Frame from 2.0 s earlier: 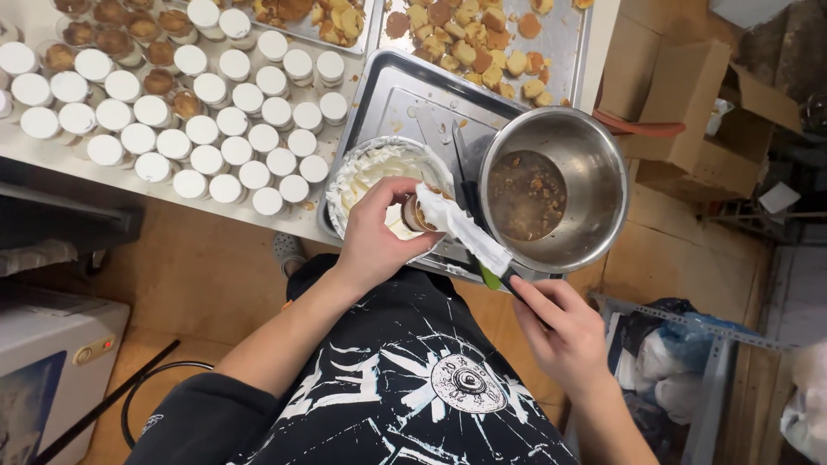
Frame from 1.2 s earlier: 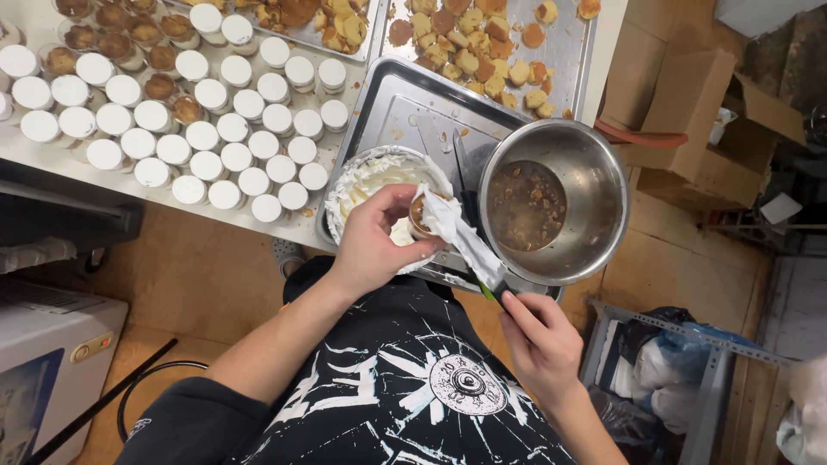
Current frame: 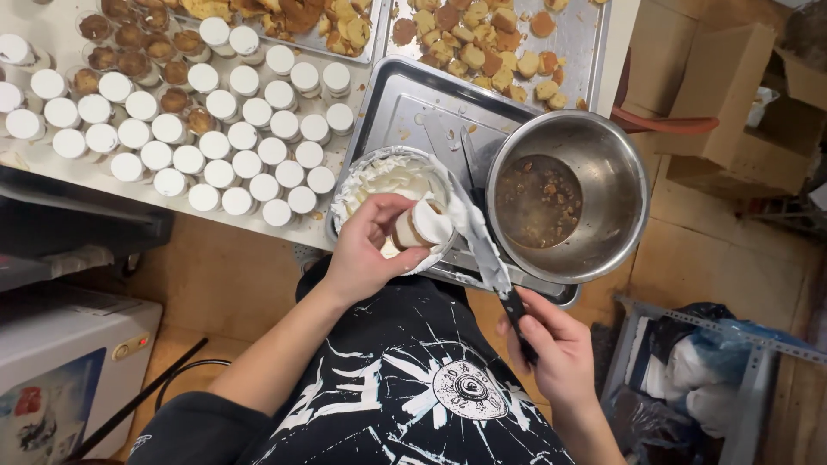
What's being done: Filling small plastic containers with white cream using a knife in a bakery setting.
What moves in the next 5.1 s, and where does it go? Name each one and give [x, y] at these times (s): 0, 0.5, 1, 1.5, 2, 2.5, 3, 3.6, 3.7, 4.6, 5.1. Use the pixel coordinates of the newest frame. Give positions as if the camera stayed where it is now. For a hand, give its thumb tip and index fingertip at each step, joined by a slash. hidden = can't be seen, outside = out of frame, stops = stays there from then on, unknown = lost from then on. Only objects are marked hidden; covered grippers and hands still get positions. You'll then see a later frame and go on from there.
black-handled spatula knife: [491, 265] [477, 265] [476, 265] [453, 297] [469, 269] [461, 259] [505, 243] [495, 249] [484, 245] [454, 273] [494, 291]
small clear plastic dessert cup: [423, 225] [423, 227] [408, 228] [417, 230] [407, 224] [407, 237] [417, 207] [415, 218] [417, 225] [401, 224] [383, 201]
left hand: [425, 254]/[413, 200] [392, 223]/[430, 203] [384, 197]/[414, 207] [398, 199]/[426, 216] [395, 196]/[417, 230] [398, 201]/[414, 245] [384, 208]/[410, 195] [382, 207]/[408, 200] [385, 205]/[414, 206] [376, 194]/[412, 201] [349, 175]/[388, 187]
right hand: [527, 322]/[517, 290] [506, 321]/[510, 298] [509, 319]/[510, 292] [505, 341]/[495, 315] [502, 320]/[501, 299] [495, 310]/[491, 286] [525, 295]/[518, 265] [521, 300]/[512, 268] [510, 304]/[505, 272] [507, 313]/[478, 285] [536, 334]/[516, 309]

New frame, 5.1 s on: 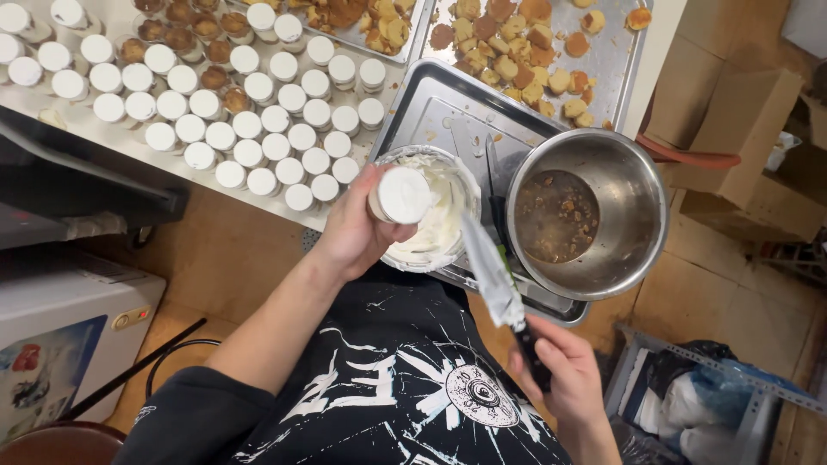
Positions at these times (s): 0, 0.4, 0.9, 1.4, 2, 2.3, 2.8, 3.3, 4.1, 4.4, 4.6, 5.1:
black-handled spatula knife: [500, 294] [468, 258] [470, 244] [480, 263] [479, 294] [501, 275] [471, 270] [453, 287] [464, 241] [502, 284] [461, 249] [486, 310]
small clear plastic dessert cup: [401, 195] [420, 216] [425, 215] [410, 209] [378, 210] [414, 241] [416, 235] [426, 259] [369, 211] stops
left hand: [369, 166]/[407, 181] [383, 191]/[415, 192] [392, 190]/[420, 193] [382, 185]/[414, 195] [355, 183]/[387, 205] [404, 205]/[424, 234] [404, 204]/[422, 237] [431, 239]/[430, 272] [345, 192]/[372, 207] [339, 191]/[365, 207] [349, 193]/[374, 207] [346, 191]/[370, 209]
right hand: [540, 340]/[521, 314] [504, 307]/[488, 274] [499, 308]/[497, 273] [512, 316]/[500, 283] [494, 337]/[492, 316] [520, 330]/[519, 300] [501, 328]/[494, 292] [501, 329]/[493, 305] [481, 284]/[482, 262] [514, 330]/[517, 308] [490, 280]/[478, 267] [520, 340]/[506, 329]

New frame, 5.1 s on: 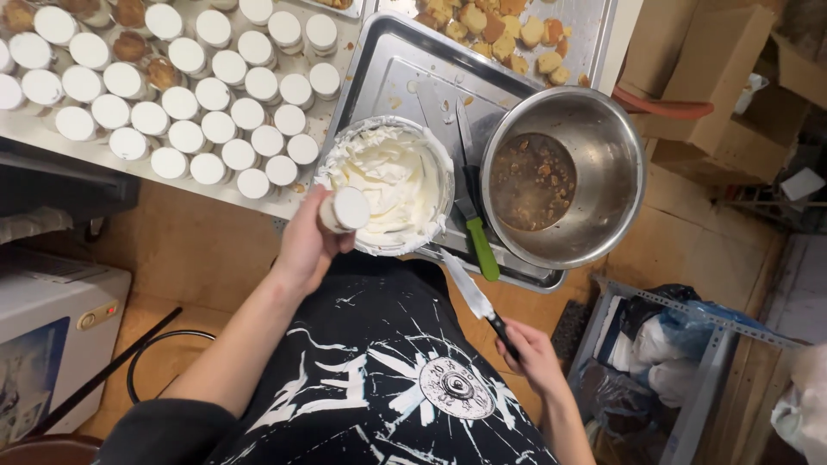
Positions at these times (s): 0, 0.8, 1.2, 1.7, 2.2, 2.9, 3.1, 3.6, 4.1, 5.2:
black-handled spatula knife: [474, 298] [466, 247] [442, 276] [478, 236] [460, 245] [479, 220] [480, 248] [460, 242] [462, 232] [438, 247]
small clear plastic dessert cup: [346, 209] [408, 230] [409, 225] [399, 215] [364, 214] [319, 213] [321, 213] [320, 215] [295, 208] [291, 196]
left hand: [321, 187]/[349, 205] [380, 194]/[407, 213] [379, 195]/[408, 211] [372, 218]/[388, 200] [379, 240]/[362, 196] [345, 236]/[316, 200] [345, 236]/[317, 200] [346, 235]/[319, 201] [327, 229]/[299, 196] [330, 219]/[304, 187]
right hand: [509, 328]/[495, 317] [489, 309]/[488, 277] [463, 316]/[462, 287] [504, 301]/[491, 271] [474, 285]/[472, 263] [489, 270]/[477, 266] [487, 291]/[486, 275] [465, 285]/[467, 269] [486, 278]/[490, 253] [475, 252]/[468, 246]

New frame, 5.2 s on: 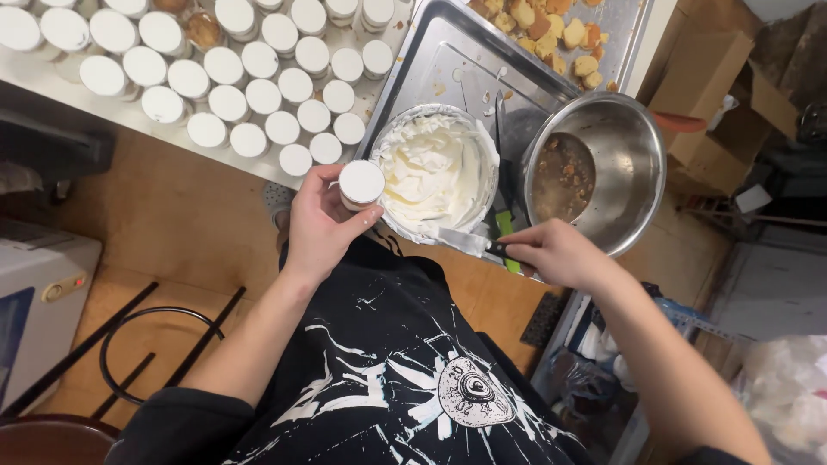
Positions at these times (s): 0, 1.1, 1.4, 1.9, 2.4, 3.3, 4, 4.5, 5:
black-handled spatula knife: [472, 243] [491, 253] [509, 254] [458, 140] [480, 129] [510, 180] [502, 226] [476, 217] [472, 218]
small clear plastic dessert cup: [360, 185] [355, 183] [320, 183] [47, 72] outside outside stops
small clear plastic dessert cup: hidden hidden hidden outside outside outside [300, 85] [310, 168] [360, 180]
left hand: [380, 209]/[354, 174] [373, 205]/[345, 170] [346, 204]/[319, 170] [135, 95]/[70, 53] outside outside [271, 110]/[250, 56] [261, 161]/[292, 145] [331, 198]/[347, 171]
right hand: [511, 251]/[501, 244] [551, 317]/[516, 275] [551, 317]/[540, 281] [468, 215]/[474, 173] [462, 218]/[484, 180] [481, 251]/[506, 225] [500, 291]/[510, 256] [497, 257]/[491, 248] [483, 244]/[476, 227]

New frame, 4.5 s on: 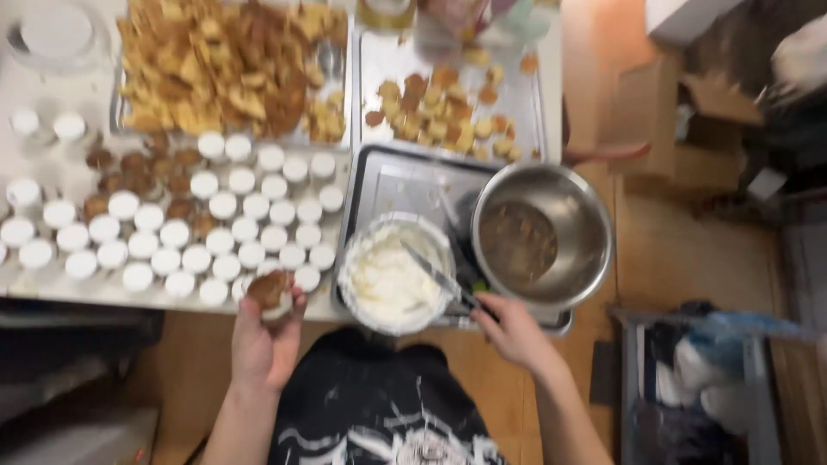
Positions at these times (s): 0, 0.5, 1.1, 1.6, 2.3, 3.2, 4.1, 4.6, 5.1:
black-handled spatula knife: [446, 282] [446, 283] [419, 314] [453, 302] [457, 320] [481, 354] [495, 358] [479, 320] [425, 317]
small clear plastic dessert cup: [270, 292] [310, 290] [322, 289] [369, 292] [403, 288] [408, 320] [404, 324] [358, 291] [339, 290]
left hand: [244, 292]/[271, 270] [304, 306]/[319, 277] [344, 310]/[319, 276] [391, 309]/[375, 273] [429, 310]/[409, 267] [414, 349]/[422, 296] [406, 353]/[417, 306] [374, 313]/[364, 274] [355, 307]/[340, 271]
right hand: [474, 312]/[469, 305] [462, 303]/[453, 290] [441, 330]/[427, 323] [475, 356]/[470, 325] [487, 380]/[486, 355] [539, 410]/[523, 382] [556, 416]/[527, 375] [513, 362]/[504, 331] [453, 337]/[438, 323]

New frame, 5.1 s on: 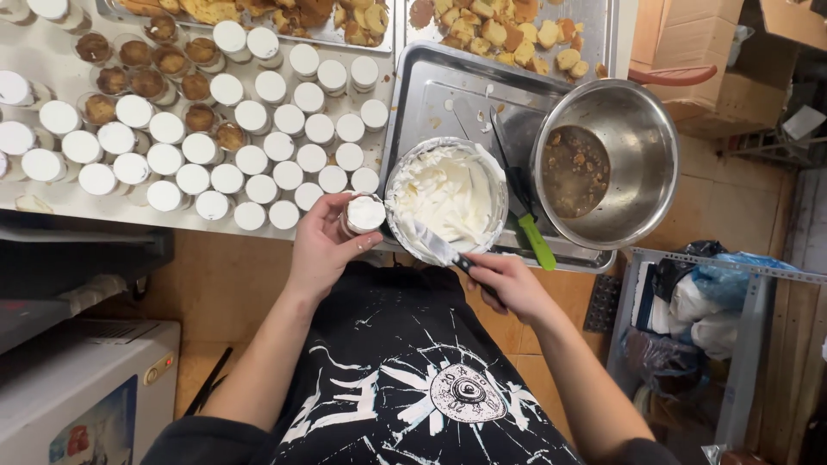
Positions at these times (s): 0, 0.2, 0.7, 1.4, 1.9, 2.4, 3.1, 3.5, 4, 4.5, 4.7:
black-handled spatula knife: [446, 252] [468, 258] [509, 294] [511, 290] [542, 290] [490, 281] [496, 275] [480, 283] [467, 269] [510, 259] [500, 248]
small clear plastic dessert cup: [363, 216] [373, 219] [435, 249] [439, 263] [423, 241] [430, 242] [427, 236] [409, 234] [407, 258] [419, 235] [418, 220]
left hand: [376, 237]/[359, 197] [383, 242]/[374, 200] [428, 279]/[439, 225] [428, 288]/[451, 239] [412, 269]/[429, 216] [428, 278]/[431, 216] [398, 236]/[429, 220] [379, 207]/[422, 225] [402, 214]/[428, 252] [388, 217]/[421, 223] [394, 231]/[413, 202]
right hand: [475, 274]/[459, 259] [505, 298]/[487, 276] [551, 353]/[550, 325] [563, 352]/[555, 325] [569, 356]/[570, 324] [513, 341]/[517, 305] [510, 333]/[517, 300] [519, 342]/[522, 319] [506, 324]/[506, 292] [525, 329]/[525, 290] [515, 315]/[517, 275]

